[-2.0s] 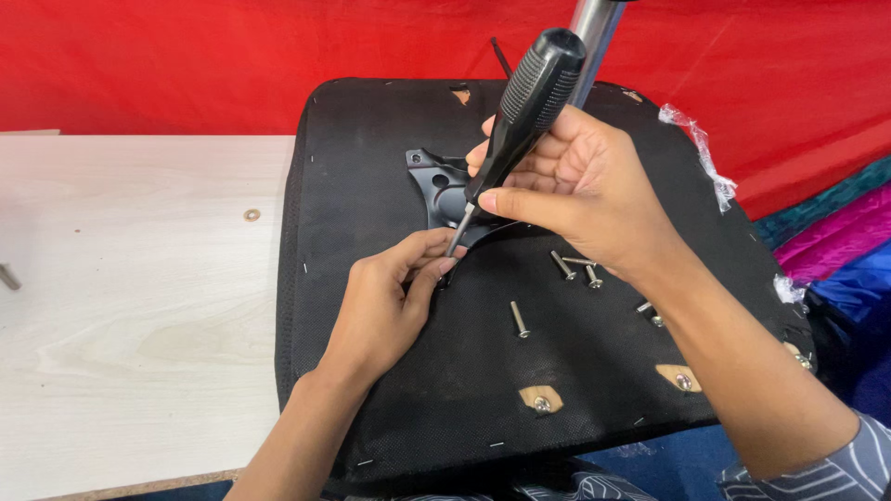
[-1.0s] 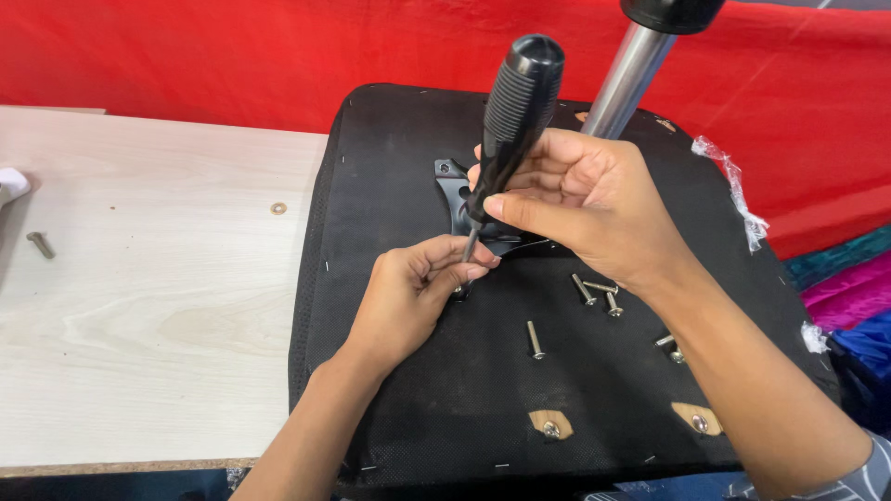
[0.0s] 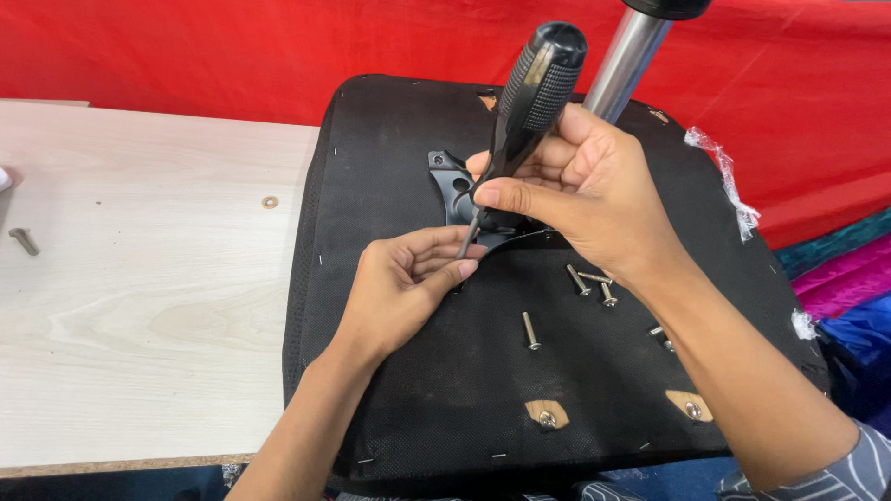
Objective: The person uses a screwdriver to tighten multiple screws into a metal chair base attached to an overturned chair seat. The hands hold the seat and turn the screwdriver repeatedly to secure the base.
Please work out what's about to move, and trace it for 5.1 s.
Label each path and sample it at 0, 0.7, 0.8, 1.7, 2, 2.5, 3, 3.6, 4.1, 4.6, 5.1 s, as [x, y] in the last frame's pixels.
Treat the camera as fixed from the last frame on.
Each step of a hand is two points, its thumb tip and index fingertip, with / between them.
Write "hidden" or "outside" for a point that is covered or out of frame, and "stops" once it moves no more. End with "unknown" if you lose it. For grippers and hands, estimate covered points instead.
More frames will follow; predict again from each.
black-handled screwdriver: [518, 128] [519, 123] [518, 122] [512, 125] [522, 123] [515, 132] [530, 119] [529, 123] [518, 114] [510, 108] [507, 108]
left hand: [469, 266]/[475, 233] [473, 271]/[474, 222] [468, 260]/[475, 220] [475, 261]/[480, 246] [479, 261]/[484, 238] [474, 262]/[484, 255] [468, 261]/[484, 243] [466, 261]/[480, 242] [469, 260]/[487, 241] [468, 249]/[485, 246] [472, 257]/[467, 253]
right hand: [491, 194]/[494, 124] [506, 190]/[493, 129] [505, 185]/[492, 125] [480, 194]/[483, 128] [484, 197]/[492, 126] [458, 203]/[468, 145] [483, 175]/[489, 115] [473, 187]/[478, 142] [479, 178]/[482, 118] [485, 181]/[489, 117] [476, 174]/[480, 111]

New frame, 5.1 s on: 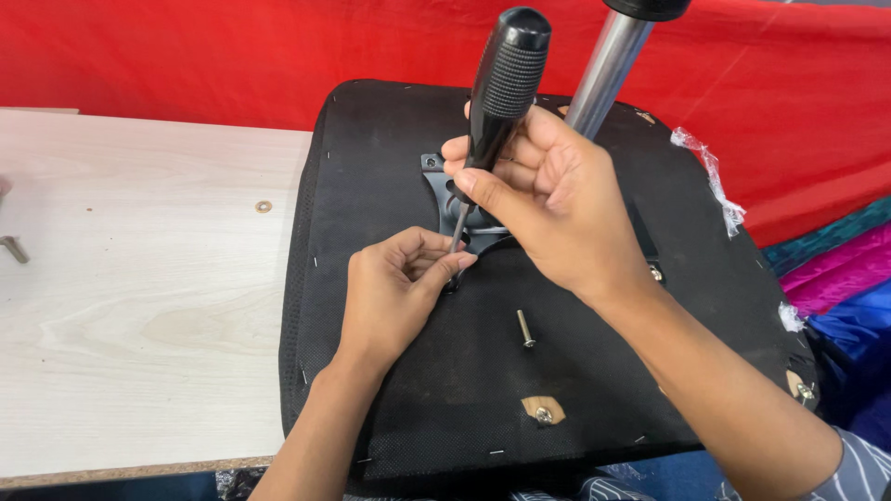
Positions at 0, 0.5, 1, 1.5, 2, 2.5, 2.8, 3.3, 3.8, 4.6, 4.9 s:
black-handled screwdriver: [494, 111] [470, 124] [465, 122] [497, 111] [475, 111] [500, 137] [488, 141] [526, 125] [525, 128] [505, 109] [517, 122]
left hand: [465, 257]/[460, 253] [458, 260]/[467, 248] [460, 264]/[448, 261] [457, 267]/[460, 256] [454, 255]/[474, 241] [466, 272]/[470, 252] [461, 266]/[477, 254] [471, 265]/[476, 259] [467, 262]/[478, 251] [477, 251]/[484, 233] [468, 253]/[474, 250]
right hand: [465, 175]/[468, 114] [439, 198]/[452, 154] [440, 214]/[448, 181] [461, 179]/[455, 164] [463, 185]/[456, 144] [449, 219]/[460, 179] [457, 219]/[466, 166] [486, 194]/[494, 127] [484, 191]/[500, 124] [496, 184]/[491, 140] [478, 183]/[472, 161]

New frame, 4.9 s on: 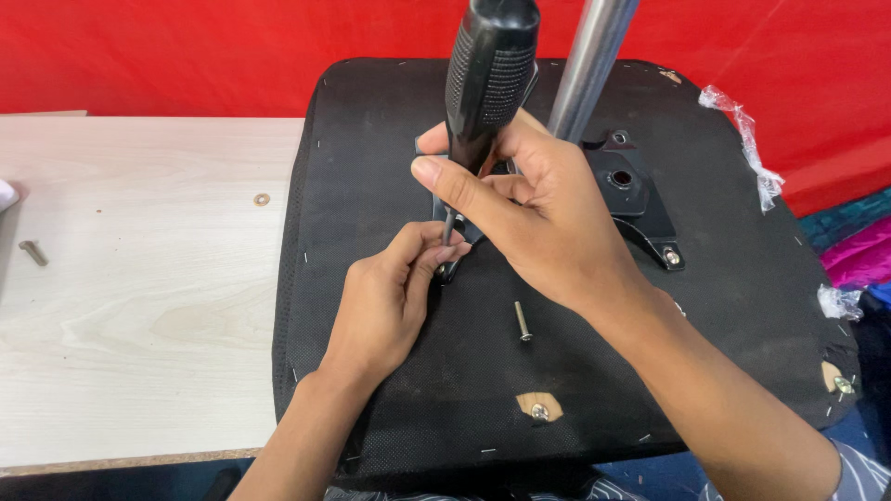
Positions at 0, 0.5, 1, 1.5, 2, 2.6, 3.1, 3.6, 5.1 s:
black-handled screwdriver: [480, 103] [436, 104] [429, 89] [454, 83] [440, 101] [442, 106] [446, 92] [493, 117] [450, 119]
left hand: [442, 247]/[452, 242] [446, 249]/[435, 246] [446, 251]/[444, 251] [443, 243]/[450, 233] [440, 247]/[451, 236] [437, 256]/[453, 232] [452, 257]/[450, 237] [455, 264]/[455, 251] [445, 267]/[448, 259]
right hand: [429, 176]/[426, 152] [411, 204]/[418, 158] [414, 194]/[425, 126] [444, 174]/[439, 114] [429, 182]/[422, 131] [444, 187]/[427, 131] [429, 162]/[473, 61] [418, 193]/[432, 137] [421, 228]/[447, 125]

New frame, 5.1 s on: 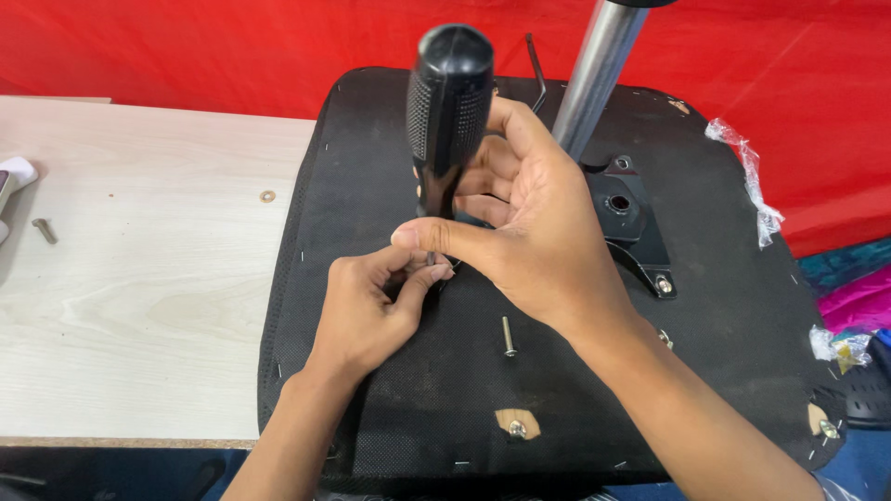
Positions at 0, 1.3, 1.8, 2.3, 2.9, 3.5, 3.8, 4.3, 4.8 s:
black-handled screwdriver: [444, 128] [438, 97] [439, 101] [420, 104] [444, 92] [426, 93] [456, 101] [433, 106] [451, 99]
left hand: [434, 272]/[438, 265] [450, 271]/[436, 255] [445, 268]/[442, 254] [449, 266]/[438, 248] [440, 261]/[440, 244] [437, 261]/[446, 250] [448, 266]/[447, 250] [448, 271]/[444, 247] [464, 281]/[439, 269]
right hand: [401, 232]/[435, 134] [447, 167]/[426, 123] [421, 190]/[413, 145] [415, 183]/[411, 138] [435, 171]/[436, 104] [412, 181]/[426, 107] [422, 190]/[426, 156] [403, 192]/[392, 162] [412, 158]/[415, 147]

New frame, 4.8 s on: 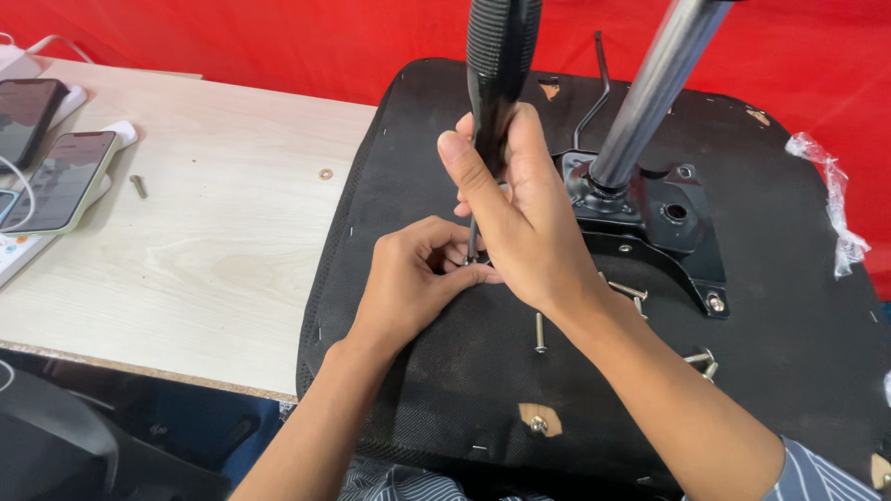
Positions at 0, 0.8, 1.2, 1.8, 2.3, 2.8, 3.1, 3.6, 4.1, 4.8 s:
black-handled screwdriver: [494, 86] [555, 102] [573, 120] [544, 101] [495, 103] [462, 92] [505, 95] [526, 93] [516, 93] [509, 89]
left hand: [495, 274]/[472, 259] [483, 277]/[473, 244] [465, 274]/[473, 243] [471, 267]/[470, 241] [467, 265]/[473, 245] [478, 275]/[474, 230] [481, 277]/[475, 253] [470, 267]/[472, 245] [483, 282]/[462, 255] [479, 268]/[480, 246]
right hand: [450, 143]/[456, 134] [486, 168]/[505, 134] [501, 177]/[514, 131] [494, 174]/[486, 132] [442, 188]/[447, 128] [448, 178]/[454, 102] [447, 180]/[472, 137] [475, 153]/[489, 88] [470, 155]/[495, 72] [481, 156]/[490, 86]

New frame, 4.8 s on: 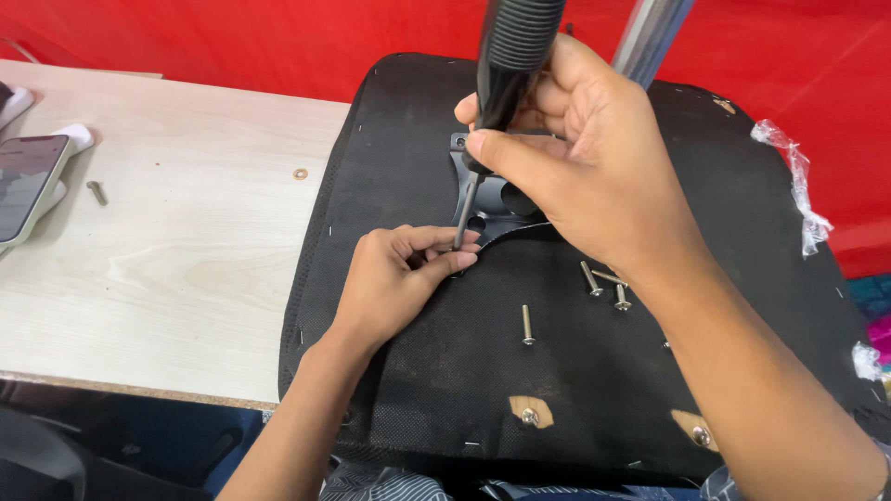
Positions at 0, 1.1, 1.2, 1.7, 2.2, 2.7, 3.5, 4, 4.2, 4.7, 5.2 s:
black-handled screwdriver: [505, 75] [507, 77] [509, 77] [537, 72] [496, 74] [503, 74] [497, 76] [471, 83] [495, 77] stops
left hand: [470, 261]/[469, 239] [468, 257]/[459, 242] [469, 258]/[460, 241] [460, 256]/[463, 247] [472, 260]/[453, 249] [456, 258]/[455, 241] [452, 258]/[450, 234] [467, 262]/[471, 246] [459, 253]/[473, 233] [470, 268]/[459, 241] [473, 262]/[469, 251]
right hand: [478, 143]/[485, 73] [461, 170]/[466, 120] [467, 178]/[473, 119] [482, 153]/[490, 78] [482, 148]/[473, 95] [473, 155]/[479, 91] [463, 142]/[455, 80] [443, 177]/[462, 100] [465, 148]/[472, 77] [464, 140]/[496, 54] [472, 139]/[463, 93]

